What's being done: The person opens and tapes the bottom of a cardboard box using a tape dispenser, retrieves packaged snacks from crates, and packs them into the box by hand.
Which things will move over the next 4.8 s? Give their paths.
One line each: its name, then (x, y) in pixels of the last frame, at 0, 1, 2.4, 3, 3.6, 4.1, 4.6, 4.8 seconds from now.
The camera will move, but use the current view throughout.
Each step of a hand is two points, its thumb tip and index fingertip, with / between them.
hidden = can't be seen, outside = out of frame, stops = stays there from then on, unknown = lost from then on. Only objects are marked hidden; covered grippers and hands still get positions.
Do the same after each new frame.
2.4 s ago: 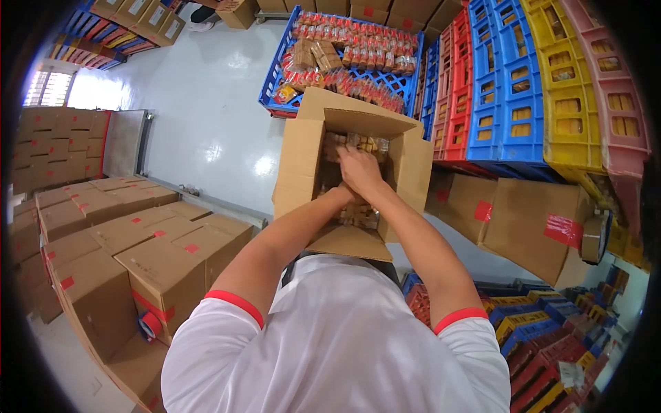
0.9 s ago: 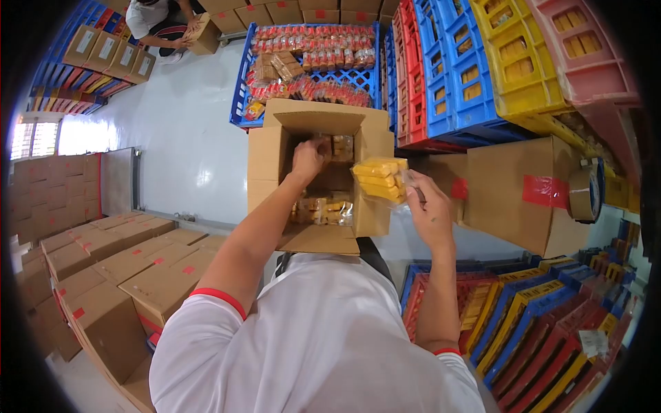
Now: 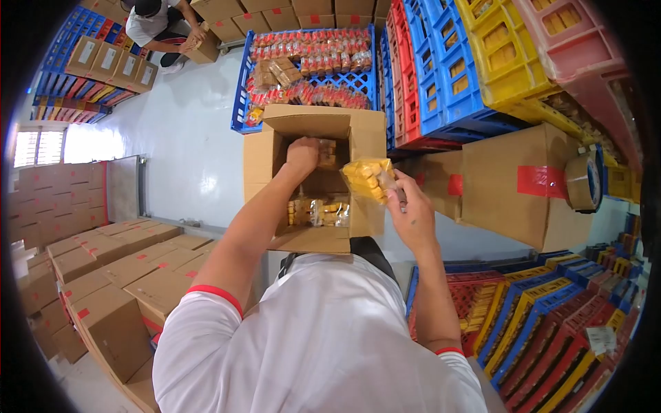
clear pack of yellow snack sticks: (370, 178) (303, 148) (321, 140) (321, 153) stops
left hand: (315, 153)/(312, 152) (281, 150)/(280, 153) (324, 168)/(322, 170) (339, 197)/(335, 195) (330, 214)/(325, 217) (327, 220)/(324, 215) (325, 226)/(321, 220) (337, 219)/(326, 219)
right hand: (391, 191)/(396, 189) (313, 147)/(313, 144) (322, 149)/(324, 151) (312, 174)/(313, 174) (306, 193)/(307, 191) (314, 175)/(323, 164) (304, 208)/(303, 196) (368, 233)/(374, 217)

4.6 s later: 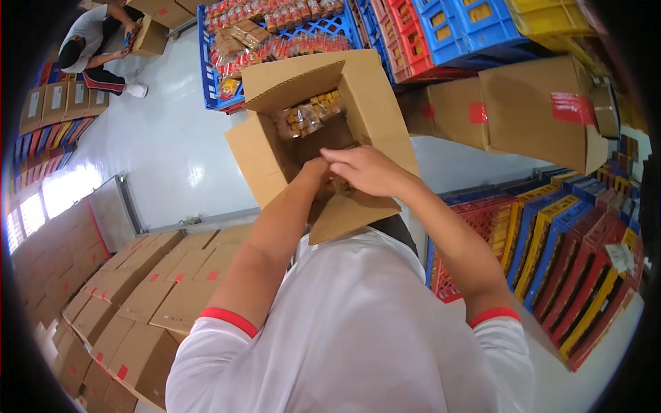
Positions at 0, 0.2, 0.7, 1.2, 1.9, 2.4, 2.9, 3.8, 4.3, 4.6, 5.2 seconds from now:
clear pack of yellow snack sticks: hidden hidden hidden (500, 237) (500, 237) (500, 237) (500, 237) (487, 239) (488, 246) (497, 258) (490, 265)
clear pack of yellow snack sticks: hidden hidden hidden (498, 246) (498, 246) (498, 246) (498, 246) (500, 247) (501, 253) (496, 266) (496, 282)
left hand: (348, 181)/(340, 176) (361, 170)/(346, 173) (335, 151)/(329, 152) (488, 288)/(489, 282) (499, 274)/(499, 268) (491, 252)/(490, 246) (493, 246)/(495, 240) (485, 246)/(492, 232) (492, 248)/(489, 241) (501, 262)/(497, 254) (490, 287)/(493, 260)
right hand: (338, 166)/(329, 152) (414, 178)/(413, 158) (439, 260)/(445, 244) (434, 284)/(434, 276) (452, 297)/(451, 294) (481, 275)/(481, 272) (492, 261)/(495, 259) (499, 244)/(504, 246) (502, 258)/(503, 256) (500, 275)/(499, 268) (489, 301)/(500, 278)

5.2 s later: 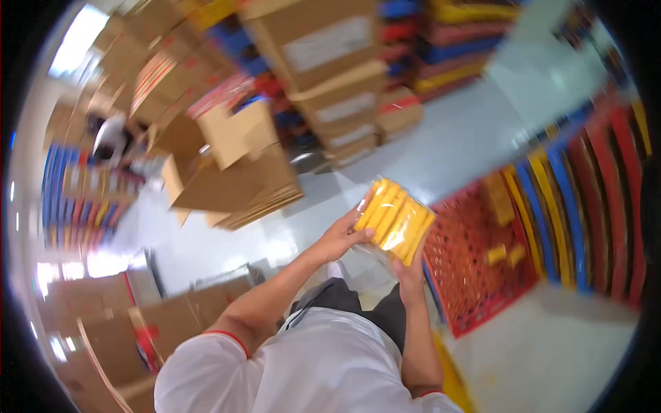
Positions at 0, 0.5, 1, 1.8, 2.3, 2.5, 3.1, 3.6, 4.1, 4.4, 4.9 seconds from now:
clear pack of yellow snack sticks: (382, 209) (139, 158) (179, 140) (217, 150) (213, 139) (213, 139) (213, 139) (211, 141) (216, 140) (229, 145) (239, 149)
clear pack of yellow snack sticks: (409, 230) (176, 161) (184, 154) (214, 168) (214, 153) (212, 154) (210, 150) (209, 149) (215, 148) (232, 151) (242, 157)
left hand: (374, 230)/(369, 195) (132, 176)/(127, 150) (162, 135)/(168, 134) (204, 140)/(212, 140) (204, 143)/(211, 146) (205, 145)/(217, 149) (211, 155)/(206, 147) (213, 161)/(203, 144) (223, 157)/(211, 145) (233, 156)/(234, 160) (242, 165)/(244, 169)
right hand: (393, 259)/(421, 225) (172, 192)/(186, 152) (182, 152)/(188, 142) (214, 169)/(220, 152) (212, 154)/(207, 146) (211, 152)/(209, 148) (211, 150)/(207, 150) (208, 147)/(209, 150) (208, 153)/(210, 157) (218, 160)/(220, 158) (231, 167)/(236, 161)

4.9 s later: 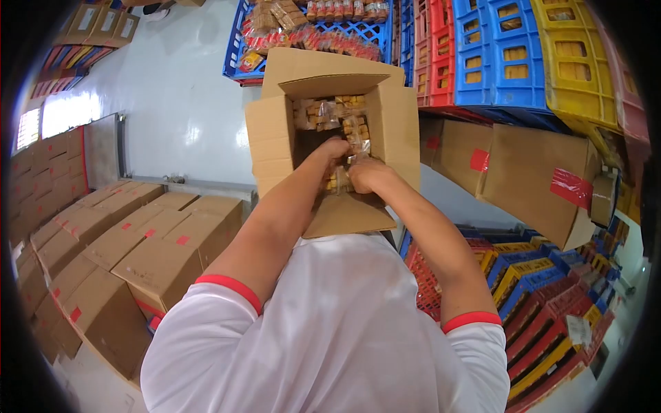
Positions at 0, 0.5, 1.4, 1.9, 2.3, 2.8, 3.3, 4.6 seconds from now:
clear pack of yellow snack sticks: (359, 149) (353, 162) hidden hidden hidden hidden hidden (353, 152)
clear pack of yellow snack sticks: hidden hidden (445, 289) (445, 289) (445, 289) (445, 289) (447, 290) (412, 320)
clear pack of yellow snack sticks: hidden hidden (456, 296) (456, 296) (456, 296) (457, 297) (444, 297) (432, 286)
left hand: (351, 153)/(346, 154) (344, 123)/(353, 127) (477, 270)/(485, 248) (450, 295)/(453, 286) (455, 300)/(460, 290) (444, 300)/(458, 294) (445, 297)/(446, 287) (391, 324)/(415, 316)
right hand: (360, 180)/(358, 162) (369, 161)/(382, 131) (411, 267)/(412, 261) (408, 306)/(408, 303) (419, 309)/(421, 308) (456, 298)/(461, 305) (443, 303)/(447, 303) (445, 316)/(442, 291)

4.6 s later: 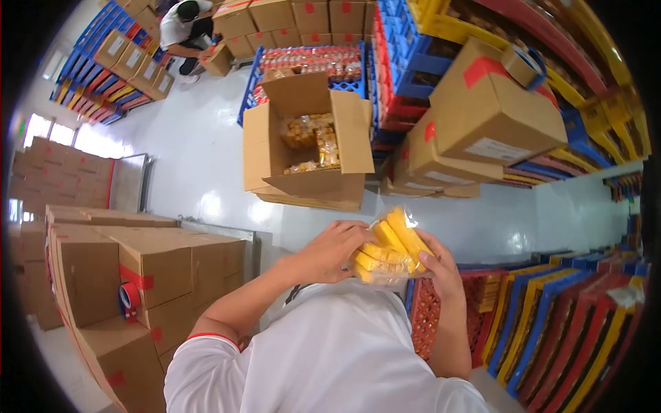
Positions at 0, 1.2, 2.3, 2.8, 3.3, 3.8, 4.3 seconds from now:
clear pack of yellow snack sticks: (378, 262) (296, 149) (289, 147) (285, 159) (285, 165) (289, 169) (291, 168)
clear pack of yellow snack sticks: (403, 237) (305, 138) (289, 140) (292, 148) (288, 153) (291, 159) (292, 160)
left hand: (353, 271)/(375, 243) (286, 164)/(283, 147) (277, 152)/(281, 142) (268, 155)/(255, 129) (265, 156)/(258, 134) (266, 146)/(259, 134) (263, 149)/(256, 130)
right hand: (421, 254)/(413, 234) (299, 124)/(302, 125) (270, 118)/(282, 125) (279, 136)/(296, 141) (278, 139)/(293, 151) (279, 158)/(296, 163) (281, 161)/(299, 163)

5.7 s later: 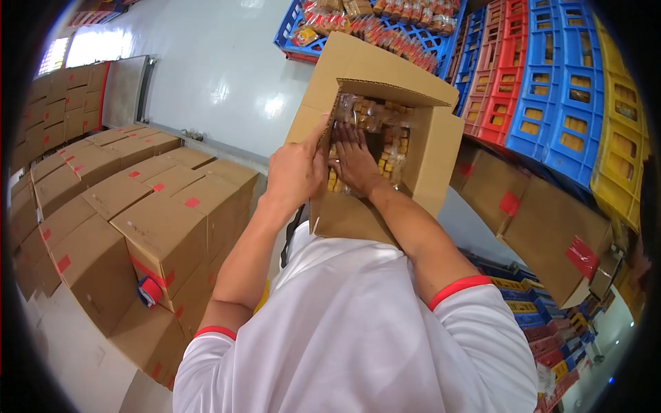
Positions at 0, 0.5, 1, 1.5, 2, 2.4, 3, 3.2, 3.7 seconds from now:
open cardboard box: (370, 153) (376, 151) (398, 168) (379, 152) stops
left hand: (319, 153)/(322, 111) (379, 179)/(383, 169) (372, 172)/(374, 163) (362, 168)/(369, 152) (363, 172)/(365, 161) (359, 169)/(356, 164) (388, 162)/(386, 153) (387, 169)/(371, 172) (400, 323)/(407, 321)
right hand: (329, 160)/(337, 131) (453, 154)/(474, 138) (456, 168)/(475, 137) (389, 171)/(387, 160) (390, 167)/(388, 162) (387, 167)/(381, 158) (426, 163)/(423, 146) (499, 232)/(505, 215) (360, 306)/(359, 306)

